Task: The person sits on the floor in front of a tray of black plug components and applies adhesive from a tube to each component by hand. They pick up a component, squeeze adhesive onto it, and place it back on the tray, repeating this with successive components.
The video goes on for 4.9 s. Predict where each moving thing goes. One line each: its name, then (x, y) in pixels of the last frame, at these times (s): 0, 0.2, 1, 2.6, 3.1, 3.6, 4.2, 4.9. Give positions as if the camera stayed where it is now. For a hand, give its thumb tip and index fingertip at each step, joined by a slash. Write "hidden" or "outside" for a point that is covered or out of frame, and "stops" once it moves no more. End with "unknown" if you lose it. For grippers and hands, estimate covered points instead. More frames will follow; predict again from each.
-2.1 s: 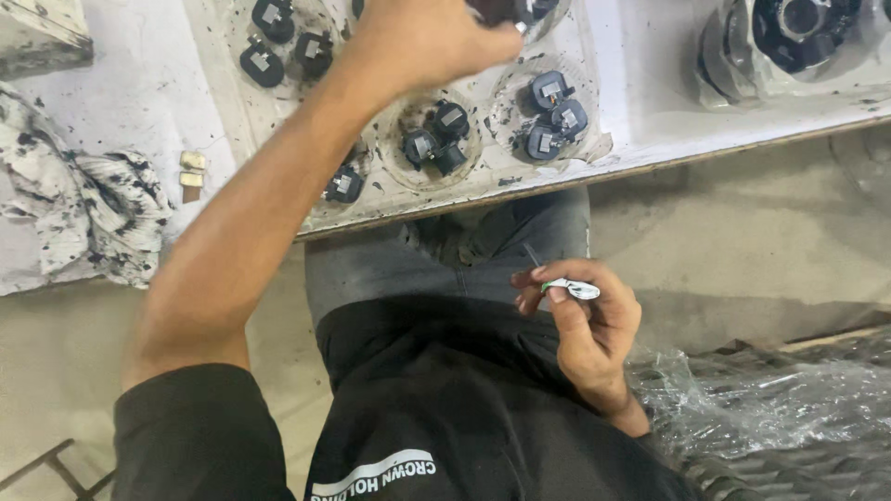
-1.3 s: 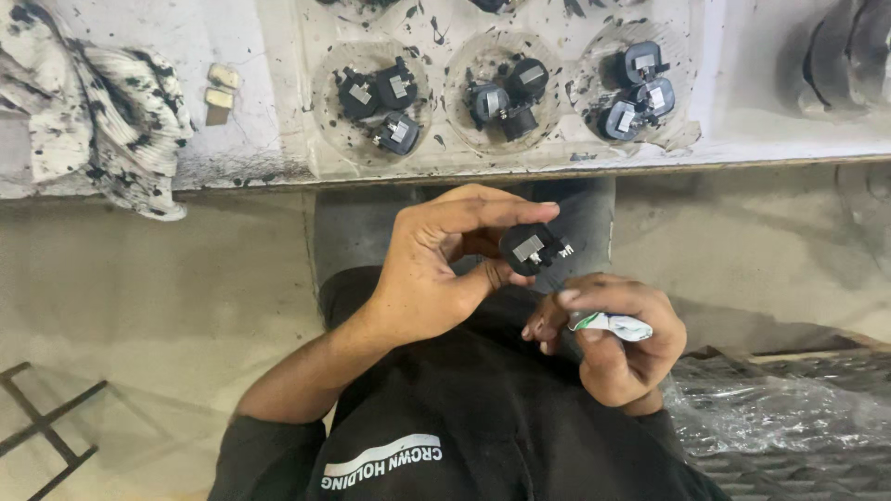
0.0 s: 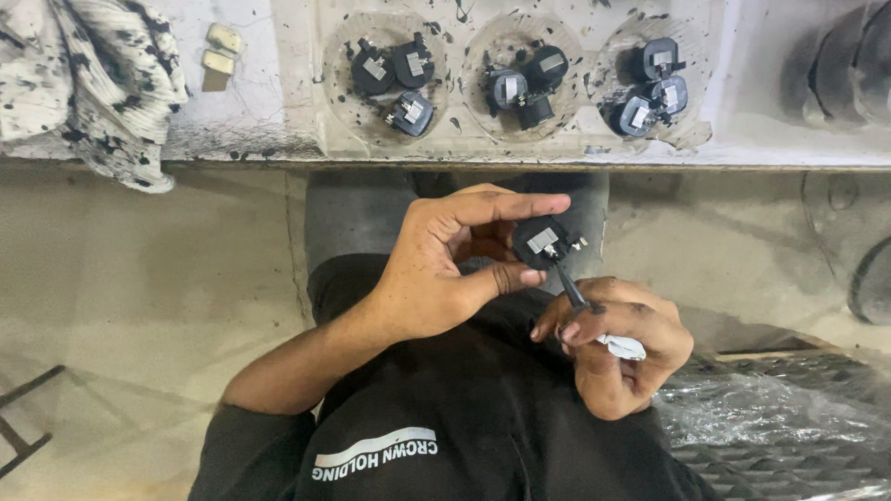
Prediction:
white adhesive tube with dark nozzle: (607, 338) (626, 328) (615, 336) (664, 268) (640, 253) (667, 223) (666, 255) (670, 313)
black plug component: (542, 242) (549, 254) (552, 274) hidden hidden hidden hidden hidden
black plug component: outside outside outside outside outside (638, 10) (622, 61) (557, 255)
left hand: (538, 280)/(558, 207) (554, 286)/(573, 224) (534, 301)/(564, 256) unknown
right hand: (596, 322)/(580, 328) (612, 315)/(600, 314) (598, 320)/(588, 319) (672, 282)/(647, 227) (642, 270)/(664, 251) (677, 241)/(688, 224) (681, 275)/(685, 251) (665, 319)/(693, 297)

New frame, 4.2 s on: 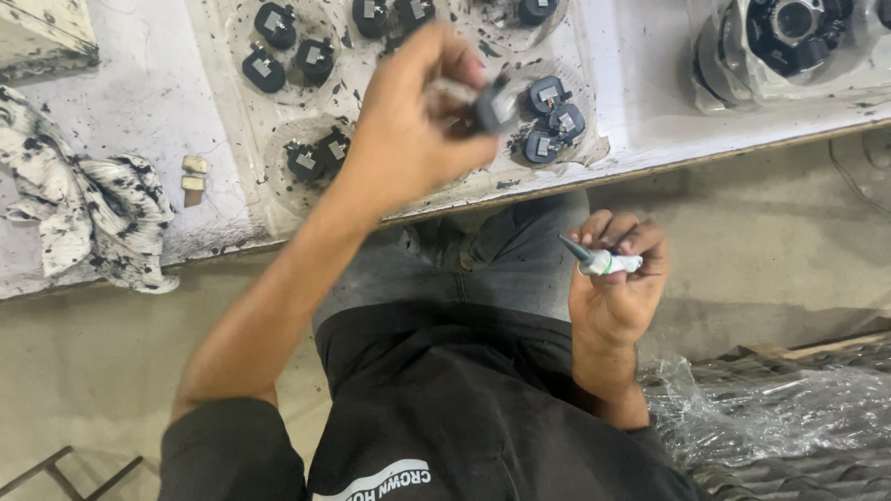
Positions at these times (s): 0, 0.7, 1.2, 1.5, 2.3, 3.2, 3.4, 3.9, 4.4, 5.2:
white adhesive tube with dark nozzle: (604, 262) (588, 319) (541, 343) (541, 340) (543, 324) (544, 364) (541, 364) (537, 370) (535, 378) (564, 400)
black plug component: (494, 107) (477, 284) (477, 303) (476, 308) (467, 294) (454, 296) (454, 295) (457, 298) (458, 295) (457, 191)
left hand: (504, 137)/(480, 81) (469, 300)/(496, 254) (464, 318)/(501, 277) (462, 319)/(506, 288) (454, 303)/(491, 276) (453, 308)/(465, 266) (455, 309)/(466, 265) (463, 314)/(475, 269) (465, 313)/(476, 268) (471, 212)/(460, 162)
right hand: (617, 279)/(625, 254) (579, 326)/(609, 300) (520, 330)/(548, 320) (518, 327)/(547, 318) (525, 317)/(544, 315) (530, 360)/(517, 353) (524, 363)/(513, 359) (518, 363)/(507, 362) (517, 362)/(505, 369) (537, 394)/(531, 379)

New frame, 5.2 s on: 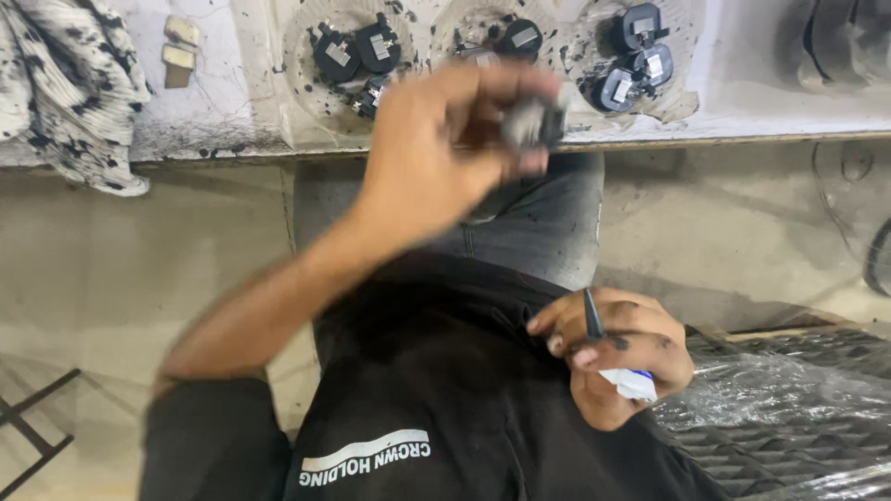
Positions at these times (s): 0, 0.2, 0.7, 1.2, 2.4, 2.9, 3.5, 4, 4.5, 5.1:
white adhesive tube with dark nozzle: (622, 376) (618, 363) (629, 328) (628, 254) (656, 220) (614, 251) (578, 297) (566, 312) (560, 313) (587, 332)
black plug component: (532, 125) hidden hidden hidden outside outside outside outside outside hidden
black plug component: (337, 54) (337, 54) (337, 54) (337, 54) (297, 50) (468, 192) (493, 249) (499, 257) (493, 253) (489, 239)
right hand: (593, 366)/(584, 349) (593, 345)/(584, 337) (617, 316)/(604, 306) (662, 274)/(609, 230) (664, 231)/(676, 207) (602, 241)/(616, 232) (564, 290)/(584, 271) (547, 281)/(563, 286) (539, 279)/(551, 285) (572, 322)/(560, 313)

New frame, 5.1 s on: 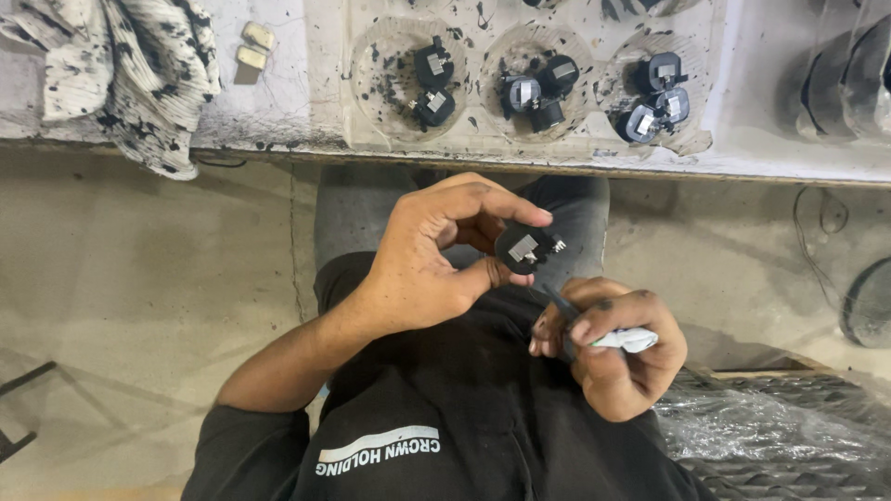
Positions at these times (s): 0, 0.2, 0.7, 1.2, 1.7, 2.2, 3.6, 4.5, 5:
white adhesive tube with dark nozzle: (613, 337) (599, 341) (596, 341) (595, 348) (604, 351) (599, 330) (605, 291) (583, 319) (589, 332)
black plug component: (523, 248) (526, 253) (527, 261) (529, 258) (488, 202) (379, 64) (374, 73) stops
black plug component: (434, 106) (434, 106) (434, 106) (434, 106) (434, 106) (434, 106) (409, 196) (518, 239) (527, 246)
left hand: (515, 264)/(539, 222) (518, 270)/(545, 226) (513, 279)/(547, 235) (514, 275)/(549, 230) (494, 225)/(492, 173) (373, 83)/(367, 46) (457, 212)/(425, 152) (500, 248)/(524, 202) (513, 267)/(533, 210)
right hand: (598, 328)/(587, 318) (584, 335)/(567, 324) (577, 330)/(563, 336) (569, 334)/(557, 339) (585, 336)/(566, 335) (585, 323)/(568, 316) (585, 288)/(577, 286) (563, 309)/(547, 307) (566, 320)/(551, 326)

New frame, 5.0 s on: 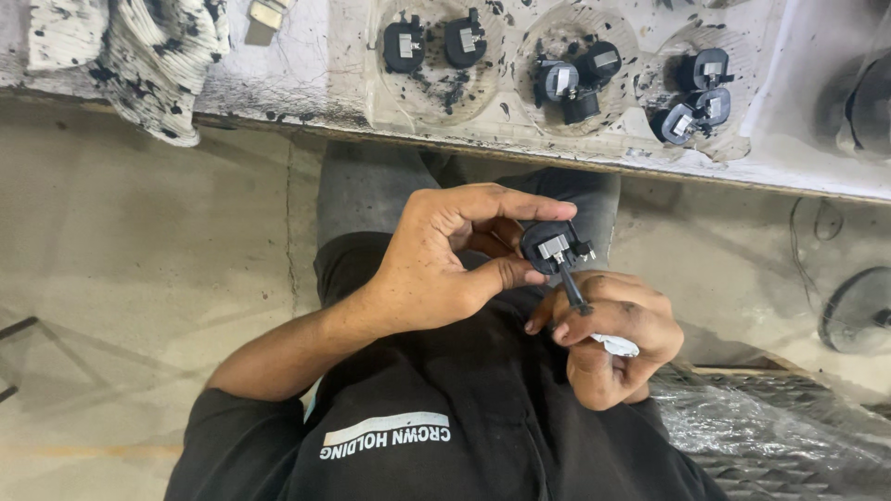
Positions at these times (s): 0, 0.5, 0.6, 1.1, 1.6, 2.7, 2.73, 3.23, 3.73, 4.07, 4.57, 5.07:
white adhesive tube with dark nozzle: (607, 340) (601, 343) (602, 341) (636, 339) (620, 345) (601, 322) (601, 322) (596, 320) (618, 306) (646, 307) (659, 284) (652, 294)
black plug component: (551, 246) (550, 243) (548, 242) (542, 248) (532, 247) (544, 279) (544, 279) (539, 270) (516, 240) (441, 57) (442, 94) hidden
left hand: (535, 267)/(565, 212) (537, 275)/(558, 214) (538, 278)/(562, 215) (526, 268)/(554, 217) (511, 260)/(540, 220) (523, 285)/(556, 255) (524, 285)/(556, 255) (522, 276)/(553, 256) (515, 258)/(535, 212) (426, 99)/(441, 37) (418, 106)/(458, 71) (486, 62)/(457, 11)
right hand: (584, 324)/(569, 330) (583, 331)/(565, 326) (582, 330)/(564, 329) (636, 347)/(613, 305) (606, 368)/(664, 351) (597, 315)/(628, 318) (597, 313)/(627, 318) (592, 309)/(615, 311) (611, 297)/(636, 297) (652, 320)/(677, 311) (652, 279)/(672, 267) (637, 282)/(644, 271)

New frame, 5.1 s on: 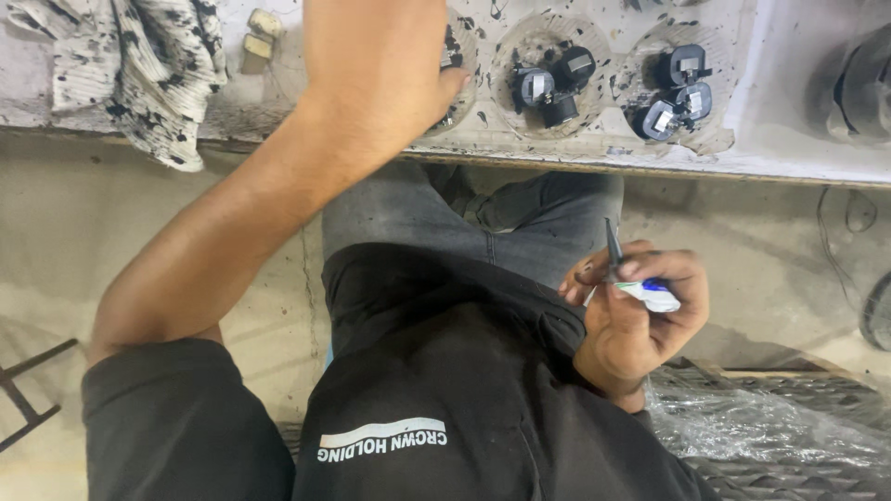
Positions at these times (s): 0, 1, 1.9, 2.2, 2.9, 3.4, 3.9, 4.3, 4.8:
white adhesive tube with dark nozzle: (640, 289) (632, 293) (625, 323) (631, 321) (598, 339) (611, 335) (605, 359) (592, 348) (589, 354)
black plug component: hidden hidden (519, 252) (532, 274) (536, 274) (525, 260) (530, 259) stops
left hand: (466, 73)/(433, 28) (445, 61)/(426, 24) (495, 274)/(531, 224) (509, 296)/(548, 252) (512, 287)/(558, 261) (511, 280)/(536, 234) (518, 274)/(555, 226) (513, 280)/(559, 232) (517, 282)/(558, 231)
right hand: (625, 279)/(631, 267) (612, 280)/(608, 280) (601, 319)/(585, 311) (603, 317)/(588, 313) (579, 322)/(566, 323) (599, 325)/(575, 318) (588, 344)/(568, 341) (573, 335)/(556, 335) (571, 339)/(558, 341)

